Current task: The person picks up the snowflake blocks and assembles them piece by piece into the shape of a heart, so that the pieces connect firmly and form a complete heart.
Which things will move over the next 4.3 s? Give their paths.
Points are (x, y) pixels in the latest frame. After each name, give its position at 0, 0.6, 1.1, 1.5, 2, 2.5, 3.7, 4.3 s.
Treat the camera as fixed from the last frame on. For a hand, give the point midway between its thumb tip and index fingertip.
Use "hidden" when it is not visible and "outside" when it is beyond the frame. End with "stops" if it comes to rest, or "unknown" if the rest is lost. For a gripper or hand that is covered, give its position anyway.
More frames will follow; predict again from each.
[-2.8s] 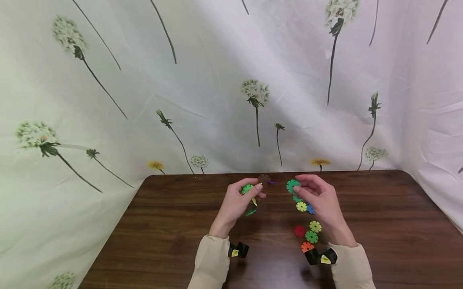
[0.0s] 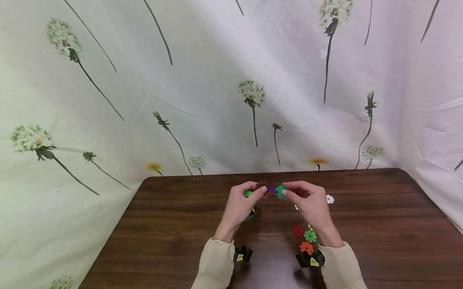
right hand: (273, 189) (271, 186) (274, 186) (286, 181) (312, 190) (321, 197) (321, 201) (323, 201)

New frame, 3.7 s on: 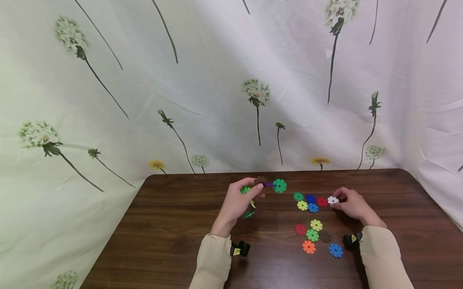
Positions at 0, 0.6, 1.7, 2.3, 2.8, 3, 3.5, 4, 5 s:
white snowflake block: (333, 200) (333, 202) (295, 186) (292, 185) (290, 186) (288, 186) (285, 187) stops
right hand: (323, 201) (325, 200) (289, 187) (284, 188) (281, 189) (280, 190) (278, 190) (274, 189) (281, 187)

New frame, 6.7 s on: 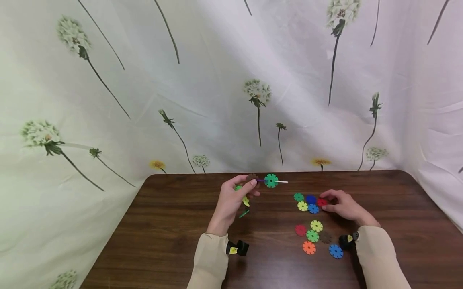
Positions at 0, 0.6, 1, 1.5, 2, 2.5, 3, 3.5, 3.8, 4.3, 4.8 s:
red snowflake block: (323, 202) (323, 203) (328, 195) (320, 179) (304, 179) (297, 181) (296, 179) (295, 179) stops
right hand: (311, 202) (314, 203) (316, 193) (312, 178) (297, 179) (290, 180) (288, 180) (287, 179) (287, 180) (286, 181) (283, 182)

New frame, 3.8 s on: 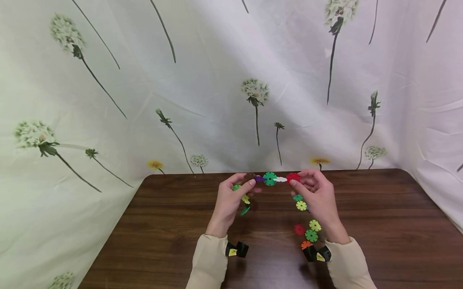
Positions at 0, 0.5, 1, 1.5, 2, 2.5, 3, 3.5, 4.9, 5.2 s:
right hand: (285, 180) (284, 181) (282, 182) (279, 183) (282, 183) (281, 184) (301, 177) (309, 196) (304, 210) (304, 210)

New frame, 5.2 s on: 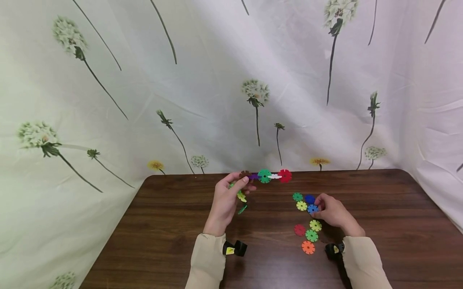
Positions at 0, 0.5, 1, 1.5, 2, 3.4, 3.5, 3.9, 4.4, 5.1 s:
multicolored snowflake block chain: (232, 186) (233, 186) (233, 187) (233, 186) (234, 187) (237, 187) (237, 187) (237, 189) (240, 190) (242, 190)
green snowflake block: (264, 176) (265, 176) (265, 176) (265, 176) (267, 177) (270, 180) (270, 180) (271, 182) (274, 181) (274, 179)
white snowflake block: (275, 176) (275, 176) (275, 176) (276, 177) (277, 178) (280, 181) (281, 181) (281, 183) (283, 181) (284, 178)
light blue snowflake block: (313, 209) (316, 203) (314, 189) (315, 184) (306, 181) (303, 181) (303, 181) (302, 181) (304, 176) (303, 176)
left hand: (239, 179) (239, 179) (239, 178) (239, 178) (241, 179) (244, 181) (245, 181) (245, 182) (251, 182) (252, 180)
right hand: (304, 210) (306, 203) (305, 188) (305, 185) (297, 182) (292, 182) (292, 182) (291, 182) (290, 176) (289, 175)

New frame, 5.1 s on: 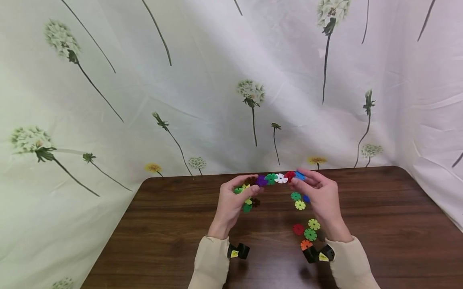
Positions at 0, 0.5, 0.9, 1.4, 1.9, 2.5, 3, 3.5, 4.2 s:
green snowflake block: (271, 179) (268, 176) (267, 175) (264, 175) (262, 173) (261, 171) (252, 167) (244, 166) (242, 165)
white snowflake block: (281, 178) (279, 176) (278, 175) (275, 174) (272, 172) (270, 170) (260, 163) (250, 161) (248, 159)
red snowflake block: (290, 176) (289, 175) (287, 175) (284, 173) (282, 171) (279, 168) (269, 160) (257, 156) (254, 155)
light blue snowflake block: (300, 176) (297, 175) (297, 175) (295, 174) (292, 171) (289, 166) (278, 157) (264, 151) (260, 149)
yellow snowflake block: (314, 224) (314, 224) (314, 224) (314, 224) (314, 224) (313, 223) (305, 203) (258, 218) (251, 217)
left hand: (249, 181) (245, 178) (242, 178) (239, 176) (237, 175) (234, 174) (229, 174) (222, 177) (222, 176)
right hand: (286, 175) (289, 172) (289, 172) (299, 172) (303, 214) (305, 223) (294, 204) (250, 216) (242, 218)

